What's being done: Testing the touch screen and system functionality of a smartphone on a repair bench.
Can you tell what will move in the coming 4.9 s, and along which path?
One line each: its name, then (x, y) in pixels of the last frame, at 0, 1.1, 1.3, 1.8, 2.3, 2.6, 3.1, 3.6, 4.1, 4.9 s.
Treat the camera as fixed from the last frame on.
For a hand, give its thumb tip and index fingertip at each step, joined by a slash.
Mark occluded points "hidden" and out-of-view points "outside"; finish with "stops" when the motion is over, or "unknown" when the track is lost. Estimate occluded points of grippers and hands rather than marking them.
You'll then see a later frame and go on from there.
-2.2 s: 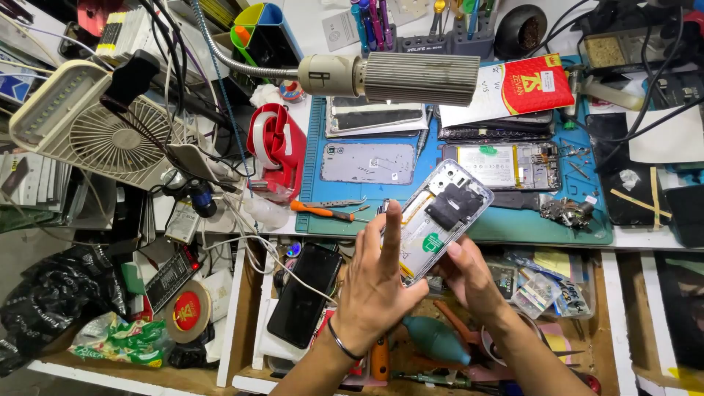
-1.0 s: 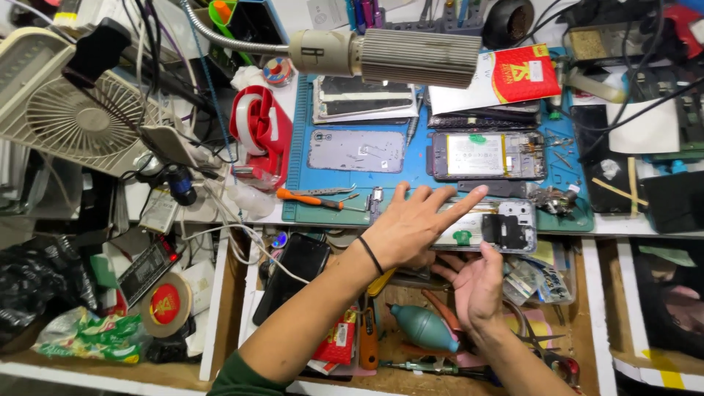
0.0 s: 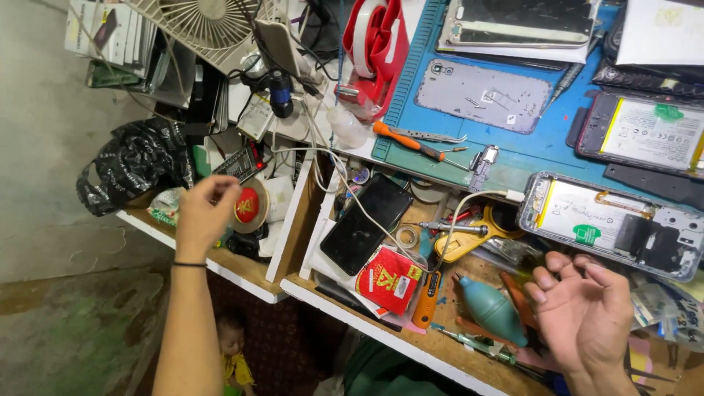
black smartphone: (366, 223) (382, 227) (560, 222) (596, 201) (605, 206) (606, 205) (597, 207) (593, 206) (597, 205) (559, 220)
left hand: (237, 190)/(240, 185) (389, 196)/(427, 198) (567, 249)/(594, 168) (588, 229)/(553, 146) (572, 258)/(565, 139) (581, 261)/(561, 135) (549, 232)/(544, 137) (569, 223)/(548, 137) (546, 214)/(542, 136) (497, 180)/(505, 146)
right hand: (590, 266)/(580, 269) (609, 236)/(545, 232) (609, 258)/(569, 195) (634, 225)/(583, 182) (654, 233)/(599, 193) (657, 225)/(586, 200) (658, 223)/(601, 179) (644, 232)/(605, 179) (652, 232)/(609, 174) (623, 240)/(583, 182)

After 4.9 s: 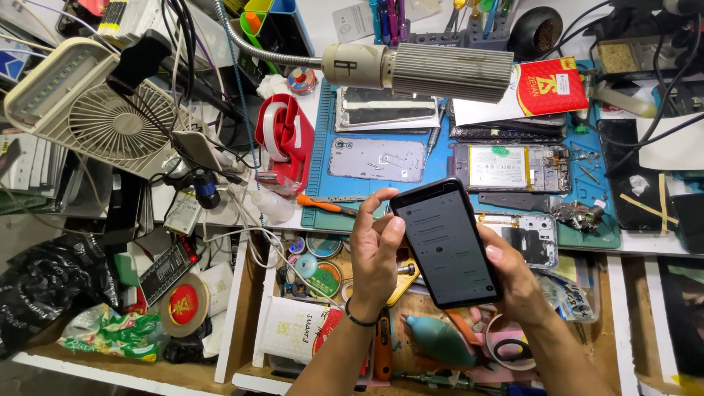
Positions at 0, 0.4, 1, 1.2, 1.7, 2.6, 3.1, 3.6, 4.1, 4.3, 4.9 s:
black smartphone: (445, 244) (469, 223) (459, 220) (460, 220) (460, 221) (453, 226) (440, 241) (457, 224) (465, 216) (469, 220) (490, 236)
left hand: (395, 223)/(395, 196) (449, 252)/(441, 185) (431, 280)/(416, 187) (434, 286)/(420, 187) (431, 284)/(420, 187) (429, 240)/(423, 195) (409, 230)/(410, 195) (418, 237)/(424, 186) (434, 276)/(428, 188) (440, 284)/(435, 195) (450, 293)/(459, 206)
right hand: (490, 248)/(454, 212) (512, 237)/(485, 198) (513, 275)/(479, 205) (496, 275)/(481, 206) (508, 267)/(479, 200) (512, 267)/(469, 210) (502, 269)/(457, 219) (518, 259)/(475, 206) (505, 245)/(483, 199) (521, 236)/(482, 205) (504, 229)/(487, 226)

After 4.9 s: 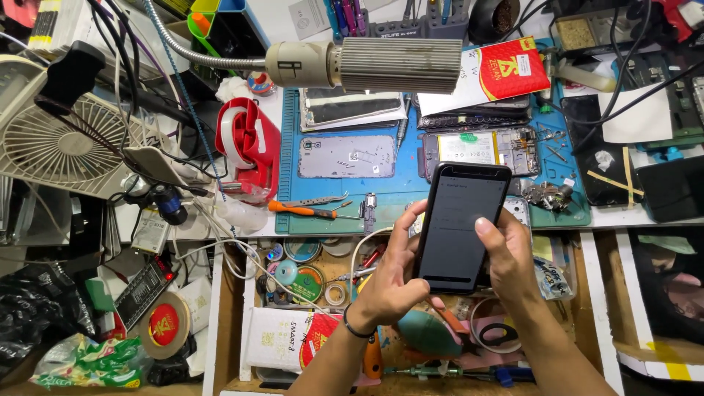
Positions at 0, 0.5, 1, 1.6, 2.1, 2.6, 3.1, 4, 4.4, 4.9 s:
black smartphone: (461, 228) (429, 211) (432, 212) stops
left hand: (427, 289)/(429, 200) (407, 277)/(392, 189) (420, 273)/(393, 189) (423, 264)/(388, 186) (421, 264)/(389, 188) (422, 268)/(391, 184) (431, 273)/(393, 184) (424, 248)/(395, 186) (414, 251)/(393, 191) (409, 254)/(397, 189)
right hand: (474, 220)/(459, 218) (468, 229)/(438, 195) (476, 228)/(445, 195) (473, 230)/(441, 199) (475, 230)/(442, 201) (481, 228)/(445, 194) (479, 228)/(447, 194) (470, 240)/(443, 204) stops

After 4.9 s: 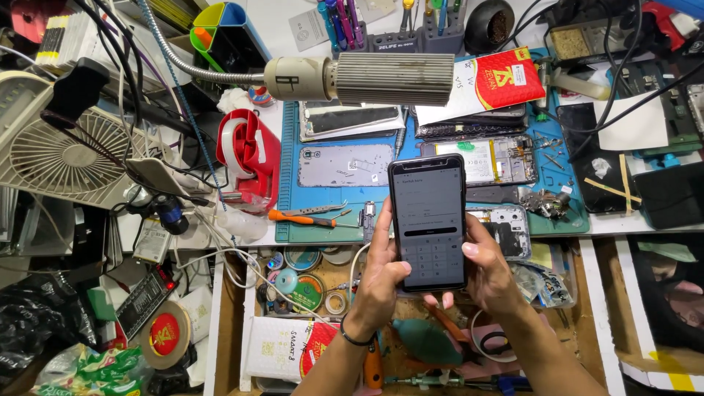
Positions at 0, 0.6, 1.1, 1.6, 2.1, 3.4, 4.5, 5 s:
left hand: (405, 262)/(393, 197) (407, 262)/(393, 198) (408, 261)/(395, 197) (416, 267)/(393, 195) (416, 256)/(396, 191) (410, 258)/(392, 201) (416, 269)/(394, 196) (428, 271)/(392, 194)
right hand: (464, 245)/(437, 213) (464, 245)/(437, 211) (462, 243)/(439, 211) (457, 255)/(439, 217) stops

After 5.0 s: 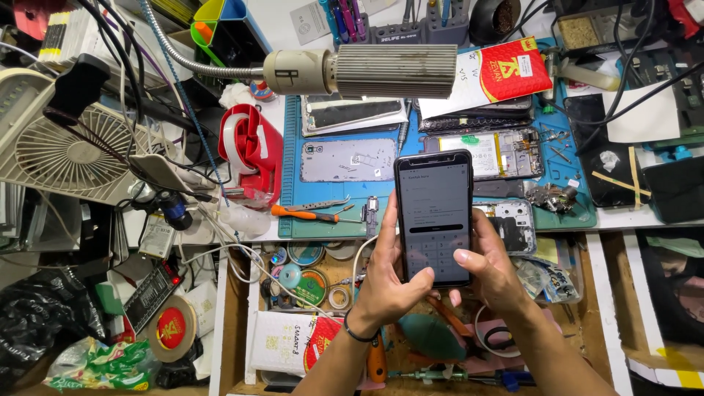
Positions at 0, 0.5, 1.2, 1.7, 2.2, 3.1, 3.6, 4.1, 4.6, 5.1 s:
left hand: (431, 267)/(395, 189) (435, 261)/(395, 192) (420, 269)/(394, 192) (422, 271)/(400, 192) (417, 277)/(400, 187) (420, 272)/(399, 191) stops
right hand: (458, 252)/(447, 210) (459, 252)/(450, 211) (459, 251)/(447, 210) (454, 246)/(448, 209) (478, 241)/(447, 212) (472, 262)/(446, 214) (468, 255)/(446, 212) stops

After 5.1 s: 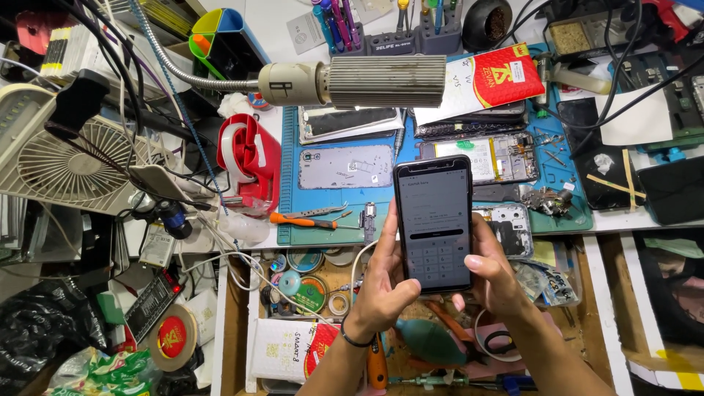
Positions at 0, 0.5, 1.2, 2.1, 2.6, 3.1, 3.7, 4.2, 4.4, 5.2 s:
right hand: (467, 260)/(444, 221) (467, 259)/(444, 221) (468, 257)/(443, 221) (468, 258)/(443, 221) (472, 253)/(441, 220) (472, 235)/(440, 216) stops

